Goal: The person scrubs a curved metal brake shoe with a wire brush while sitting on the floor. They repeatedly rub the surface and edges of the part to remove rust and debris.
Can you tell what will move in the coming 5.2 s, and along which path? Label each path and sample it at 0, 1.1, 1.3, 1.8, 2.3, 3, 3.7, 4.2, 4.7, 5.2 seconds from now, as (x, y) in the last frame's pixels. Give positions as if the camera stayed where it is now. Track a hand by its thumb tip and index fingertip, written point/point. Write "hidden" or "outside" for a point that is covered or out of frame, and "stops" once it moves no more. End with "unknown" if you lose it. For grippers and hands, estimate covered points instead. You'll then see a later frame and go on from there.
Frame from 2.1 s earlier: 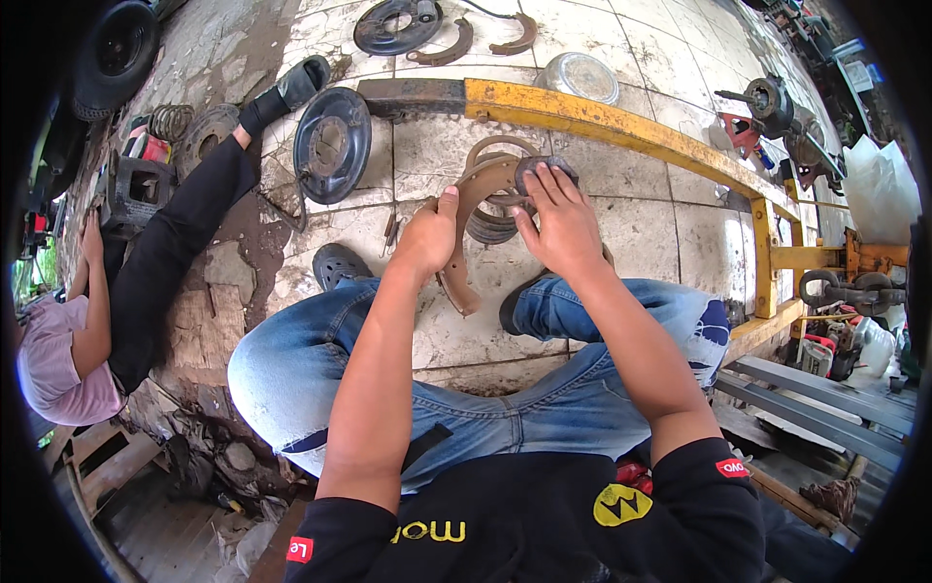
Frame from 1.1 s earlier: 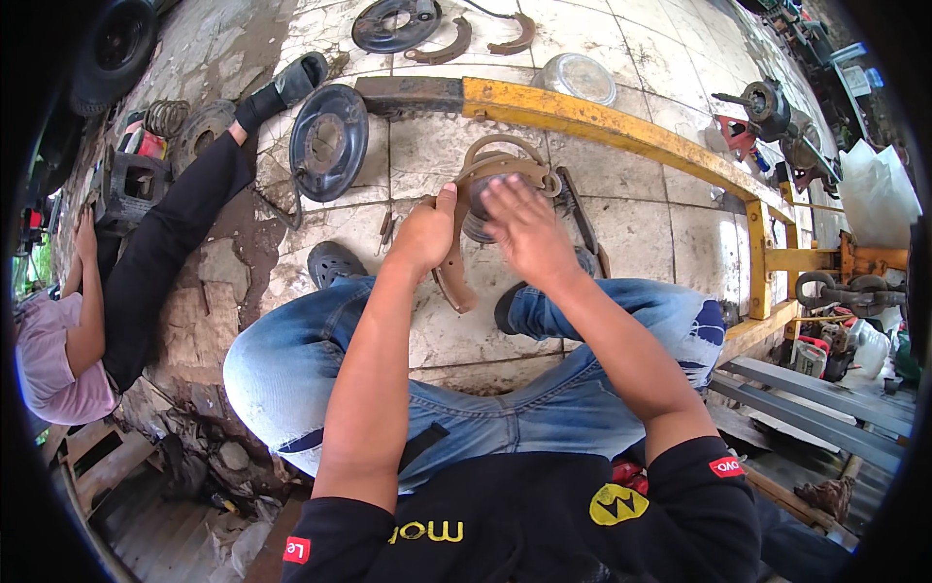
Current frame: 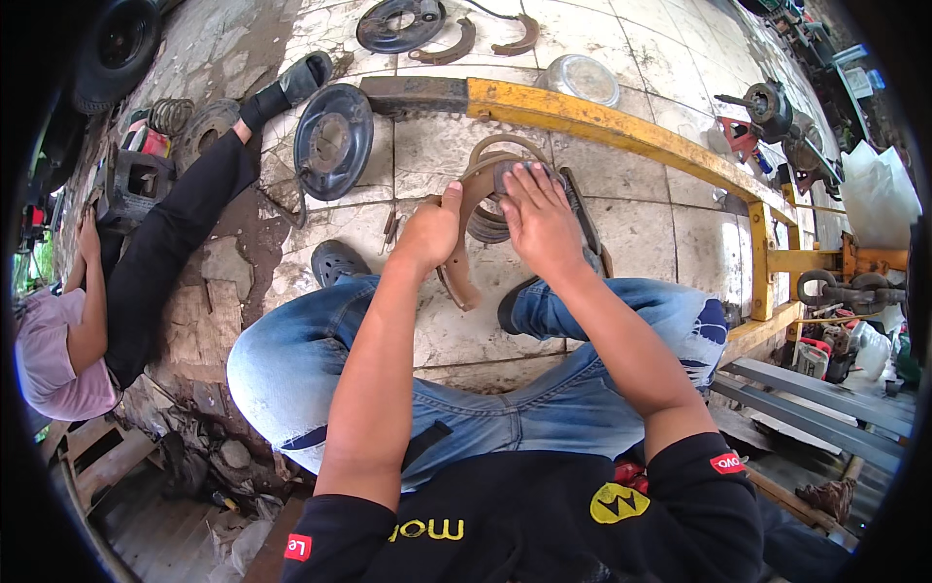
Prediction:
dark piece of sandpaper: (514, 176) (535, 168) (528, 171) (525, 172) (510, 178) (496, 186) (542, 169) (538, 166) (507, 174) (511, 173)
right hand: (503, 204)/(508, 175) (500, 205)/(509, 170) (500, 209)/(505, 175) (502, 203)/(507, 174) (492, 213)/(496, 184) (490, 224)/(492, 193) (533, 204)/(535, 178) (554, 185)/(544, 174) (526, 187)/(517, 174) (535, 187)/(525, 173)

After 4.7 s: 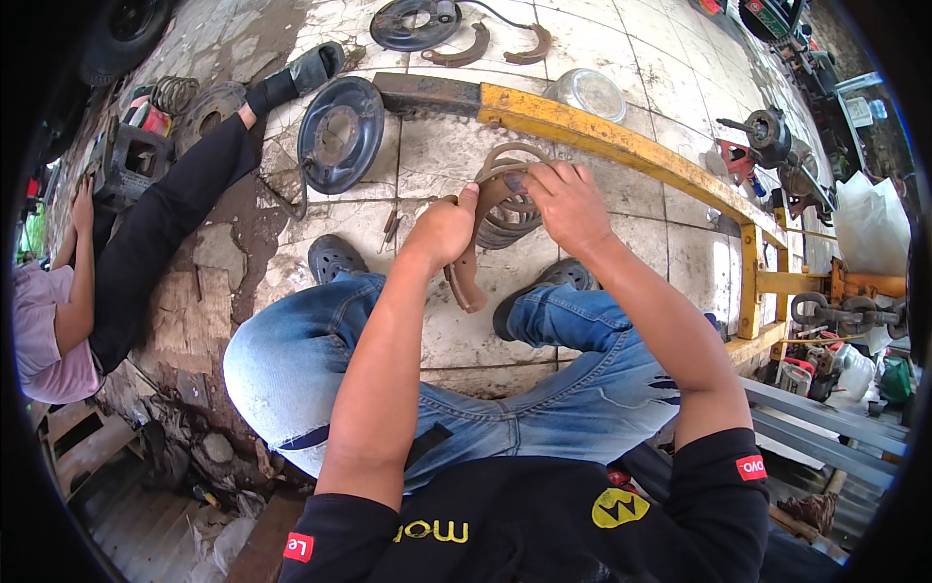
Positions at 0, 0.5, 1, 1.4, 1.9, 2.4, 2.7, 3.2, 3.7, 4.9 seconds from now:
dark piece of sandpaper: (518, 182) (522, 181) (541, 179) (537, 179) (541, 175) hidden hidden hidden hidden (561, 176)
right hand: (537, 196)/(528, 182) (544, 196)/(536, 182) (557, 196)/(552, 184) (556, 198)/(546, 184) (546, 193)/(539, 179) (549, 194)/(533, 181) (545, 193)/(530, 181) (561, 192)/(549, 178) (552, 193)/(540, 181) (572, 188)/(566, 181)

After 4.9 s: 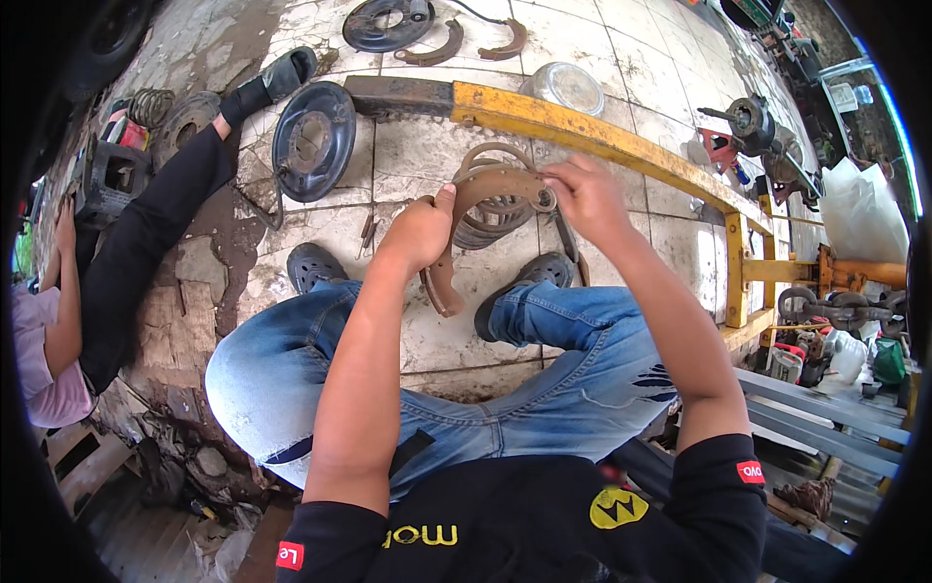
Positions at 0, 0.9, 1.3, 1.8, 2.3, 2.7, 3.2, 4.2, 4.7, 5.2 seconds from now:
dark piece of sandpaper: (537, 175) (545, 178) (548, 180) (554, 168) (544, 196) (558, 157) (557, 174) (584, 143) (539, 186) (549, 190)
right hand: (549, 187)/(543, 180) (557, 186)/(545, 178) (572, 183)/(560, 175) (567, 174)/(563, 163) (545, 171)/(542, 172) (565, 133)/(570, 140) (563, 148)/(562, 158) (566, 167)/(586, 171) (515, 195)/(543, 165) (515, 203)/(545, 175)

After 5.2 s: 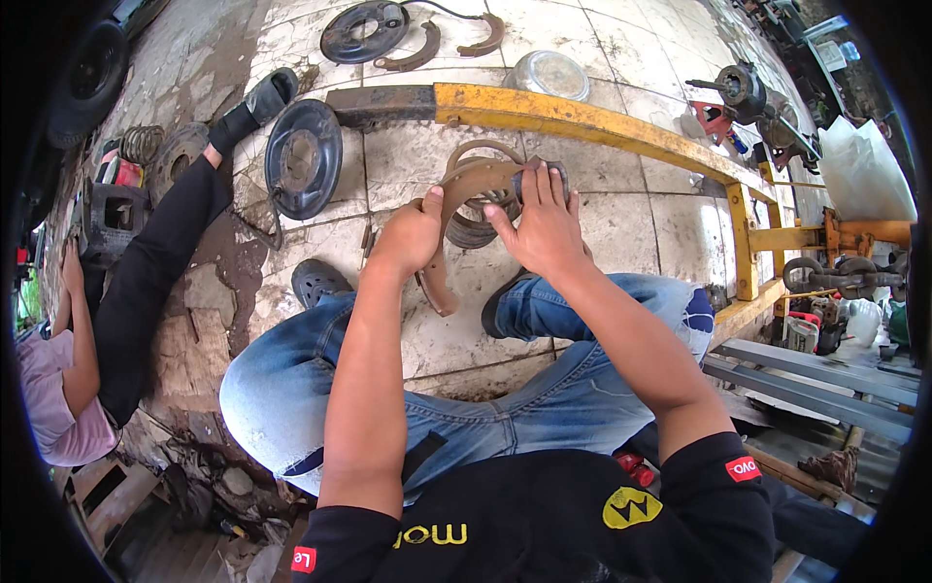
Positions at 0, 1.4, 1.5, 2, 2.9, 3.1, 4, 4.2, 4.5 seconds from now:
dark piece of sandpaper: (537, 181) (554, 167) (545, 179) (543, 179) (555, 171) (555, 171) (549, 173) (556, 171) (558, 171)
right hand: (504, 199)/(532, 166) (519, 201)/(538, 168) (517, 211)/(536, 176) (516, 210)/(536, 176) (543, 189)/(552, 173) (527, 198)/(542, 169) (518, 205)/(533, 175) (520, 201)/(538, 169) (509, 204)/(538, 163)

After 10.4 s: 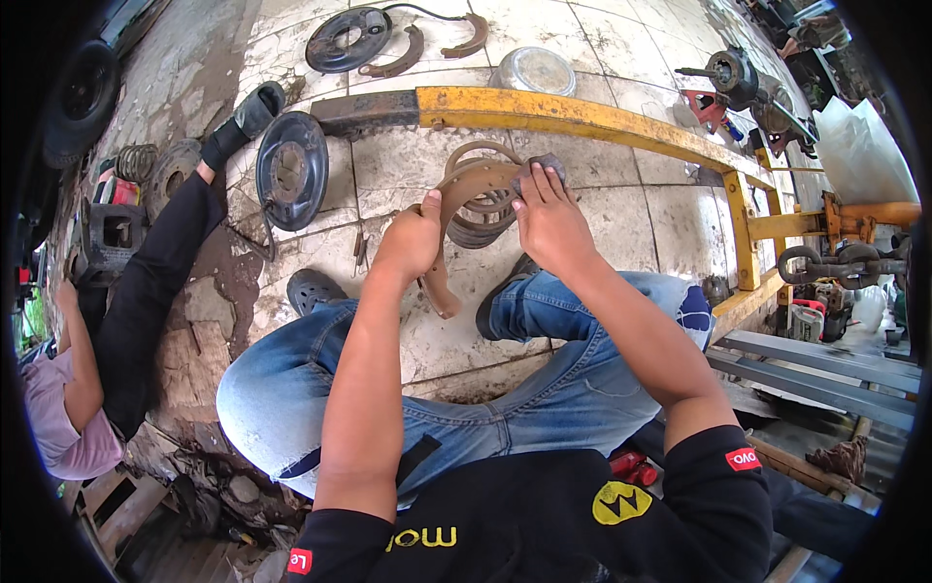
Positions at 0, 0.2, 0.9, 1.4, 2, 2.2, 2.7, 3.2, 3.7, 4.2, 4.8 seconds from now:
right hand: (515, 210)/(521, 181) (510, 217)/(515, 187) (518, 207)/(523, 182) (514, 209)/(521, 184) (521, 199)/(528, 175) (521, 197)/(528, 172) (518, 196)/(527, 166) (519, 192)/(526, 164) (520, 190)/(525, 163) (523, 213)/(531, 185) (518, 212)/(524, 182)

